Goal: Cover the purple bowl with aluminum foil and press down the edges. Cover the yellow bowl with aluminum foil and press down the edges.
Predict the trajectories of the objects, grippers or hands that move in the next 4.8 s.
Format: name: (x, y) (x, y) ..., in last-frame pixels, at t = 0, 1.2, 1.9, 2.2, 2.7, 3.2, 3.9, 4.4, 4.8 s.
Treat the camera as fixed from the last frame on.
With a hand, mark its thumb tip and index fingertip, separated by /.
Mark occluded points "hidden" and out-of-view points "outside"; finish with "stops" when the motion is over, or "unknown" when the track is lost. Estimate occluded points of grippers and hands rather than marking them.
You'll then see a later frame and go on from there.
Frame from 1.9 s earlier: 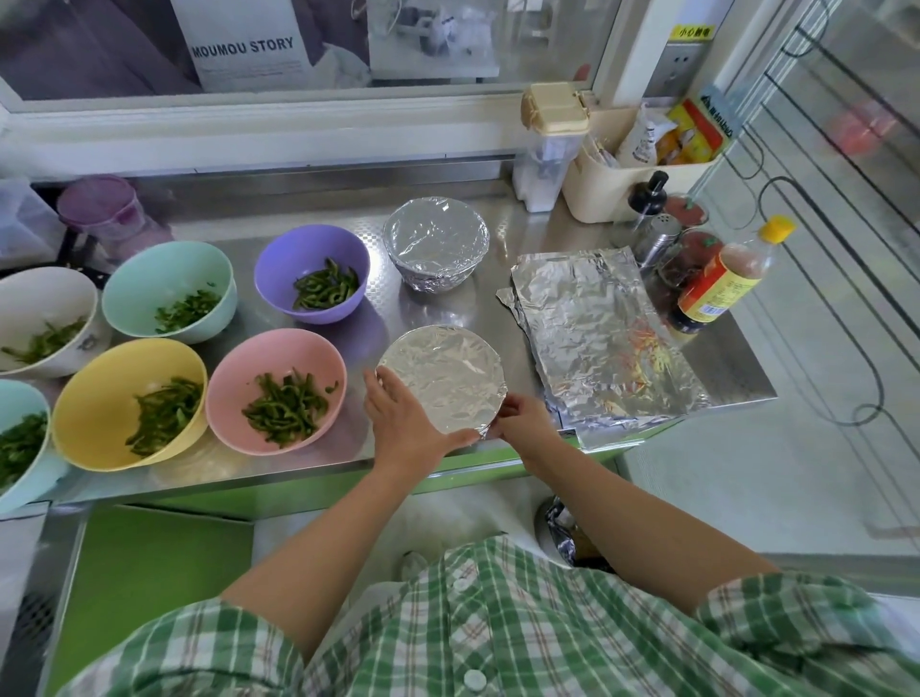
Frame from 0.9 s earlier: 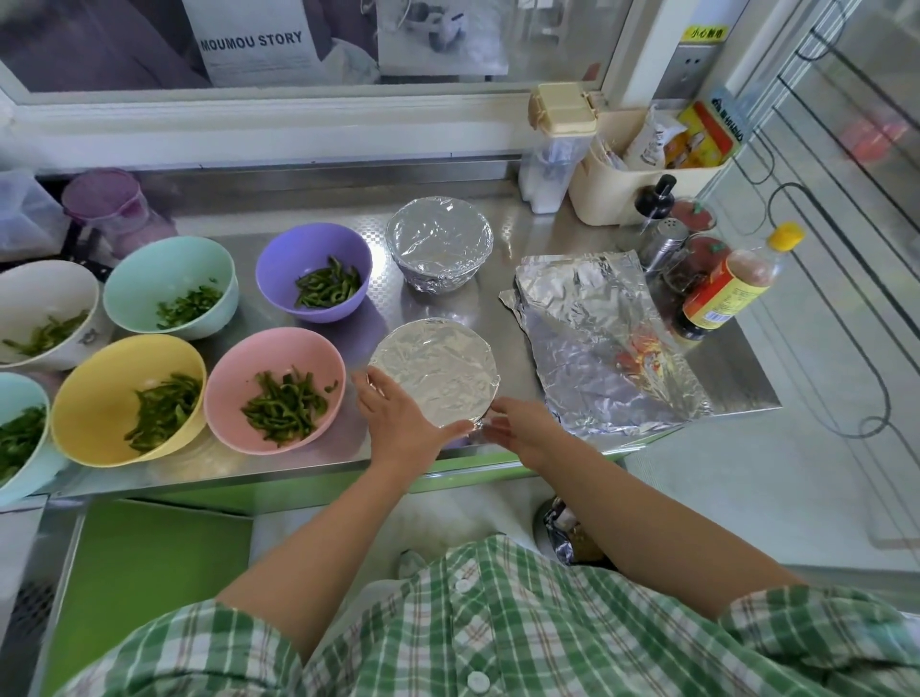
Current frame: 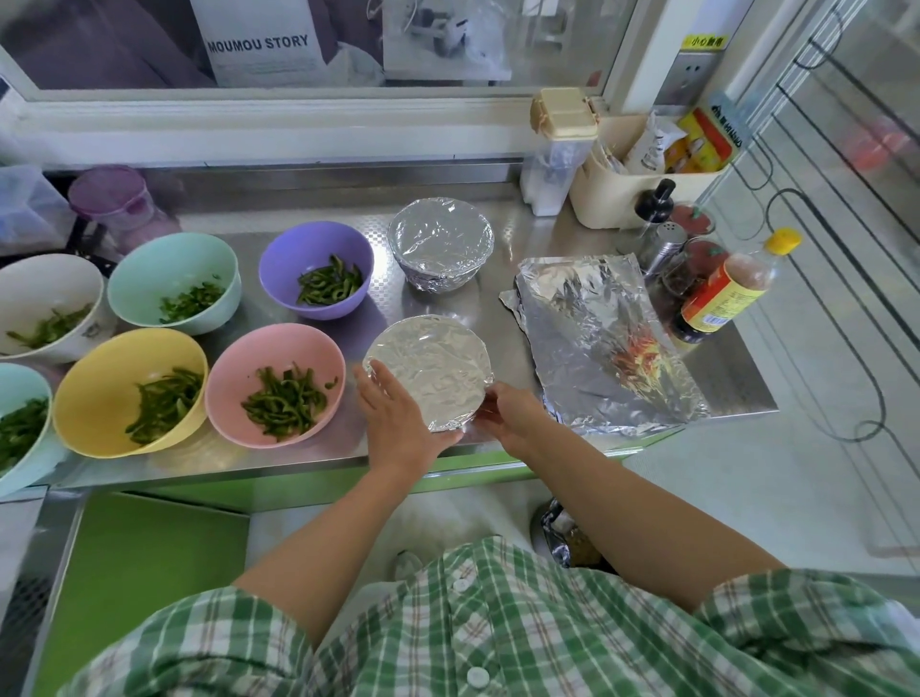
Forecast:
foil-covered purple bowl: (427, 374) (428, 366) (451, 355) (471, 347) stops
aluminum foil sheet: (607, 343) (607, 343) (607, 343) (607, 343) (607, 343) (600, 331) (581, 342) (584, 317) (601, 344)
left hand: (469, 427)/(367, 362) (392, 404)/(393, 418) (419, 396)/(418, 383) (432, 382)/(435, 386) (430, 401)/(433, 404) (586, 370)/(604, 359) (591, 418)/(587, 420) (593, 378)/(588, 378) (581, 355)/(577, 355)
right hand: (482, 394)/(472, 396) (482, 389)/(471, 378) (498, 386)/(490, 380) (518, 376)/(505, 379) (511, 396)/(501, 405) (641, 352)/(625, 362) (660, 376)/(665, 379) (673, 335)/(670, 353) (686, 391)/(691, 389)

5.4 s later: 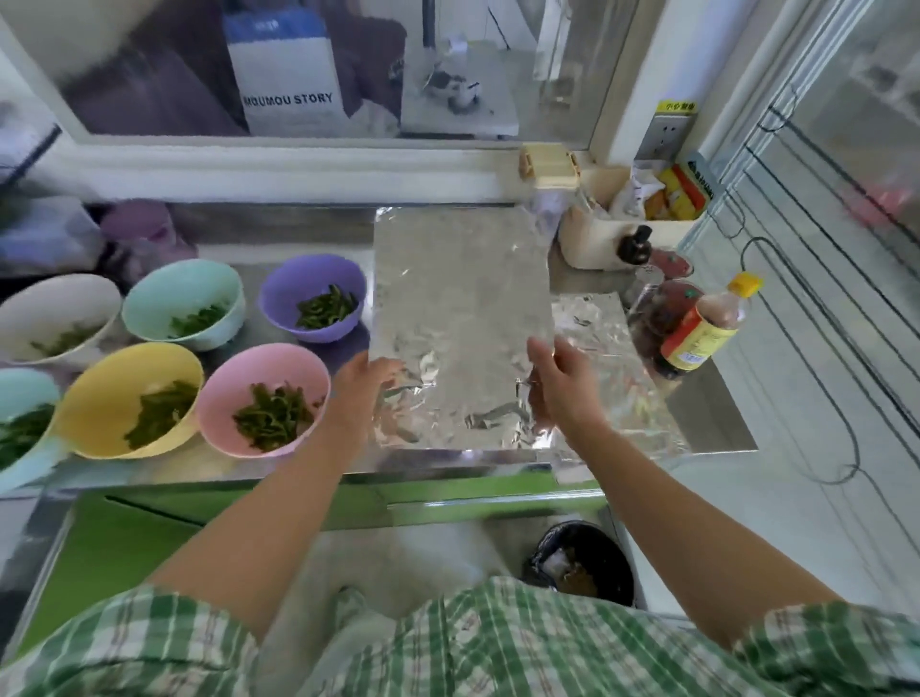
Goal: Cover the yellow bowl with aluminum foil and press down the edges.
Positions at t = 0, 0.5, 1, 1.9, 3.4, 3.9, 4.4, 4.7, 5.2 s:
aluminum foil sheet: (461, 328) (292, 357) (300, 409) (273, 413) (263, 415) (306, 391) (272, 390) (266, 389) (267, 403)
yellow bowl of green peppers: (129, 401) (129, 401) (129, 401) (101, 388) (43, 392) stops
left hand: (406, 360)/(402, 365) (198, 388)/(191, 402) (148, 428)/(186, 457) (83, 439)/(111, 435) (163, 424)/(160, 440) (151, 425)/(161, 435) (136, 433)/(136, 436) (137, 403)/(109, 389) (230, 445)/(212, 384)
right hand: (530, 339)/(535, 367) (341, 360)/(345, 380) (340, 393)/(337, 395) (303, 404)/(292, 411) (285, 406)/(281, 419) (309, 409)/(310, 421) (312, 414)/(312, 420) (301, 431)/(304, 433) (280, 471)/(274, 475)

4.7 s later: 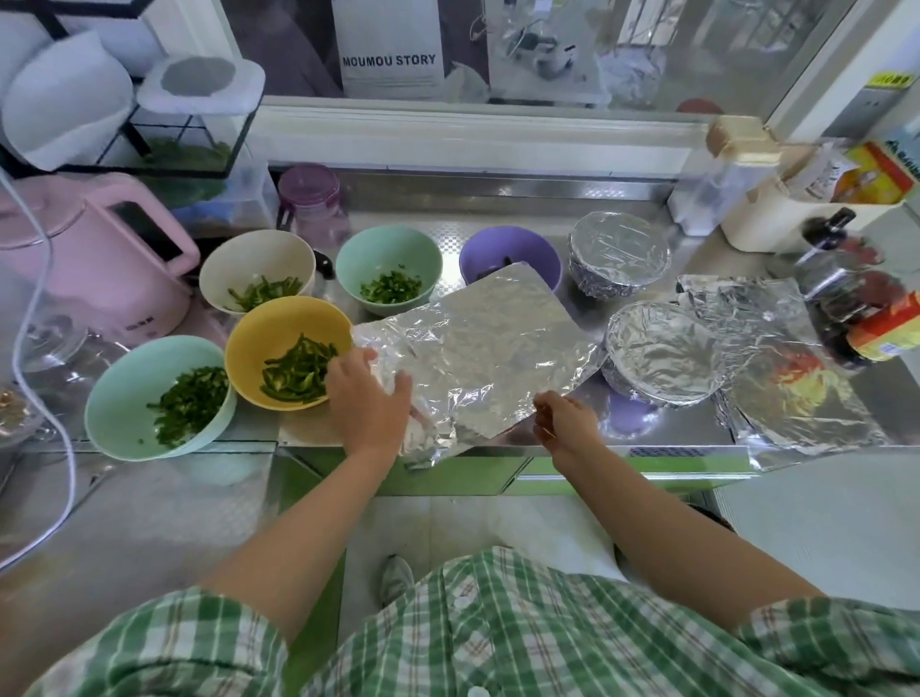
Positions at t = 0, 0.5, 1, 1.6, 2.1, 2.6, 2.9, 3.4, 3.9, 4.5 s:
aluminum foil sheet: (474, 359) (477, 373) (479, 374) (473, 381) (478, 383) (470, 380) (472, 379) (473, 374) (473, 373) (472, 360)
pink bowl of green peppers: hidden hidden hidden hidden hidden hidden (472, 385) (473, 381) (473, 380) (471, 366)
left hand: (400, 368)/(371, 354) (492, 414)/(444, 353) (495, 423)/(432, 351) (494, 423)/(433, 357) (500, 439)/(440, 365) (487, 440)/(432, 356) (486, 442)/(421, 355) (486, 434)/(428, 349) (473, 443)/(431, 343) (466, 420)/(431, 339)
right hand: (532, 403)/(543, 405) (520, 441)/(523, 444) (511, 357)/(513, 343) (497, 404)/(532, 362) (489, 407)/(531, 361) (470, 406)/(511, 335) (473, 383)/(516, 334) (474, 418)/(515, 330) (487, 436)/(515, 334) (469, 401)/(532, 337)

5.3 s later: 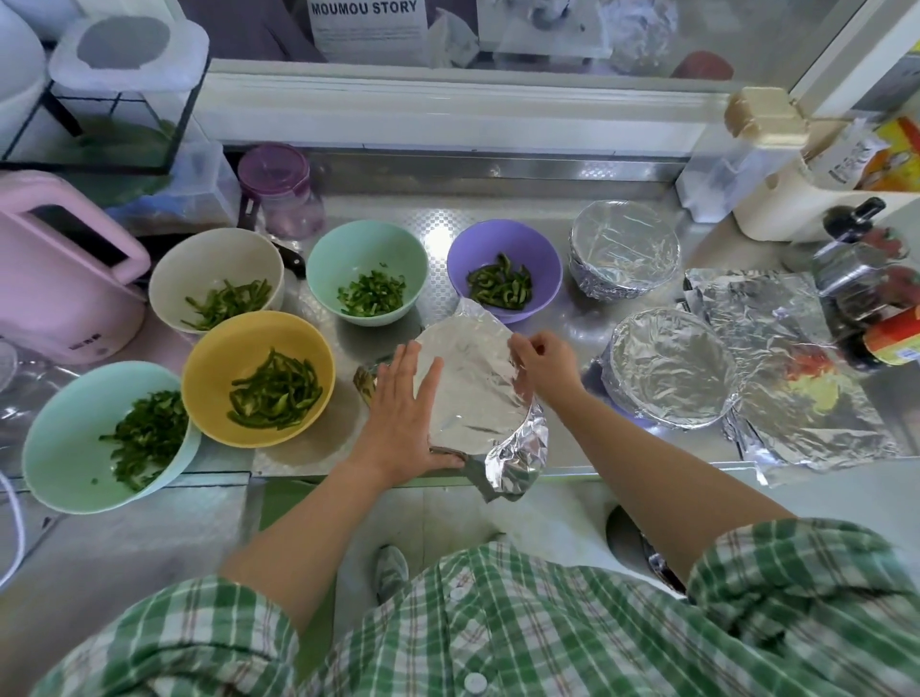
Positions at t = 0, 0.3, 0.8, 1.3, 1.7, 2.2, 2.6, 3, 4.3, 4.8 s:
left hand: (475, 459)/(436, 361) (479, 461)/(441, 358) (468, 466)/(431, 353) (467, 471)/(438, 358) (469, 473)/(435, 360) (469, 467)/(432, 362) (465, 469)/(434, 362) (468, 468)/(434, 361) (475, 456)/(419, 352) (443, 388)/(421, 349)
right hand: (513, 336)/(517, 360) (524, 347)/(535, 370) (522, 357)/(532, 374) (526, 365)/(510, 359) (462, 384)/(445, 346) (474, 368)/(475, 333) (492, 346)/(476, 350) (500, 365)/(499, 342) (537, 392)/(570, 370) (502, 396)/(538, 384)

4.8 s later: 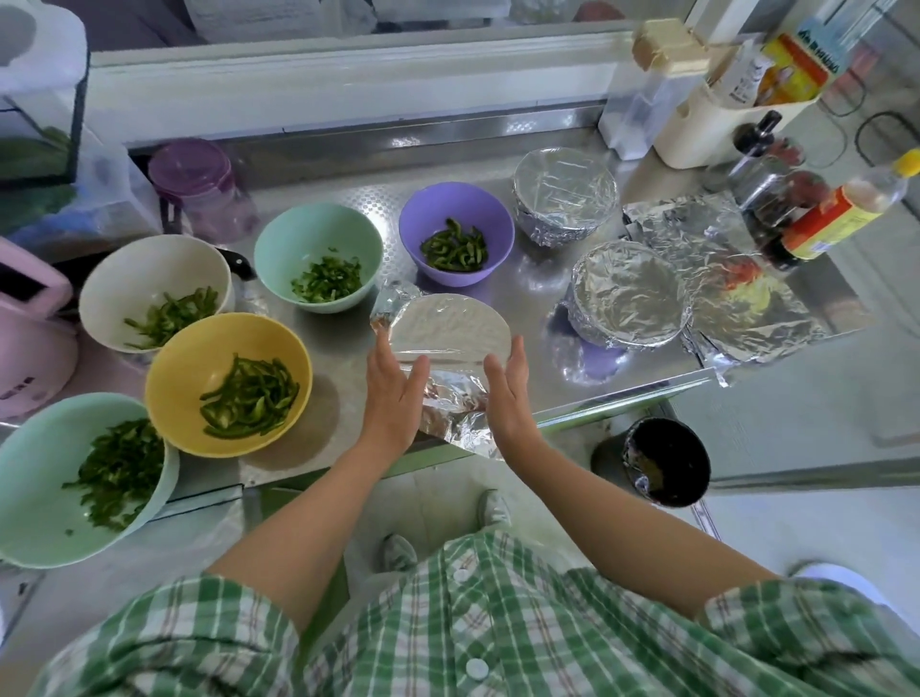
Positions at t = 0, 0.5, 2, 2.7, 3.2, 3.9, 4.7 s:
left hand: (426, 353)/(393, 322) (477, 412)/(383, 338) (467, 385)/(379, 316) (469, 424)/(391, 330) (464, 430)/(378, 347) (503, 420)/(408, 325) (485, 408)/(401, 340)
right hand: (485, 350)/(514, 334) (465, 413)/(513, 312) (483, 405)/(503, 319) (486, 409)/(493, 338) (483, 410)/(495, 339) (482, 417)/(503, 344) (506, 394)/(500, 389)

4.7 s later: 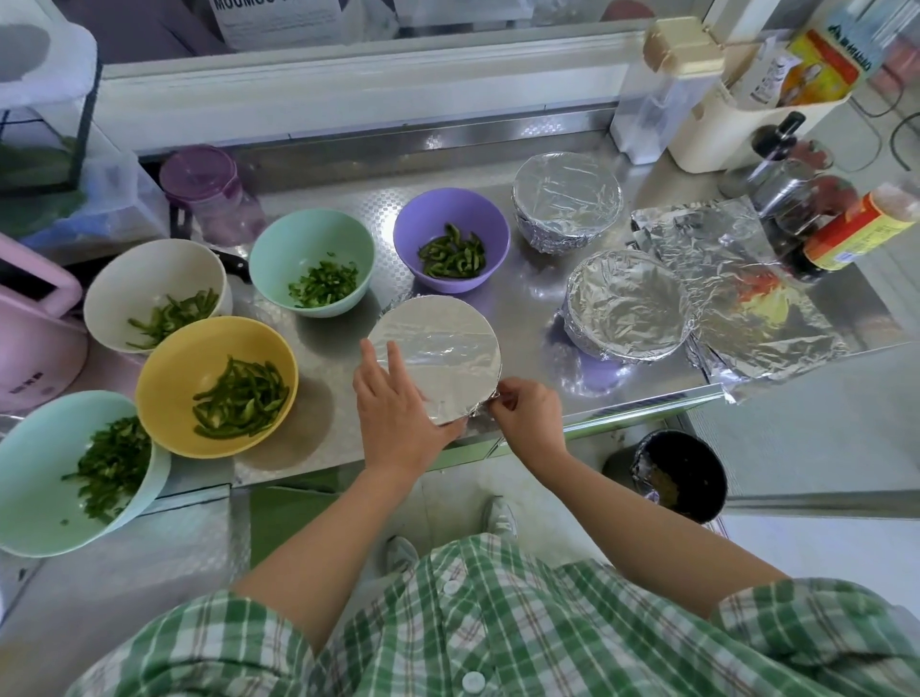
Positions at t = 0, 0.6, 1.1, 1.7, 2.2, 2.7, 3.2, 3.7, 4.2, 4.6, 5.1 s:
left hand: (470, 419)/(388, 347) (475, 417)/(390, 354) (468, 417)/(370, 343) (449, 365)/(390, 305) (456, 426)/(383, 328) (461, 428)/(384, 334) (461, 428)/(384, 336) (459, 425)/(371, 342) (461, 416)/(372, 344) (377, 337)/(371, 340) (370, 339)/(369, 350)
right hand: (494, 405)/(488, 400) (485, 401)/(476, 400) (484, 374)/(481, 393) (487, 365)/(489, 362) (482, 403)/(494, 361) (485, 404)/(499, 371) (491, 385)/(495, 377) (497, 370)/(497, 364) (494, 391)/(497, 365) (497, 384)/(499, 351) (506, 384)/(496, 346)

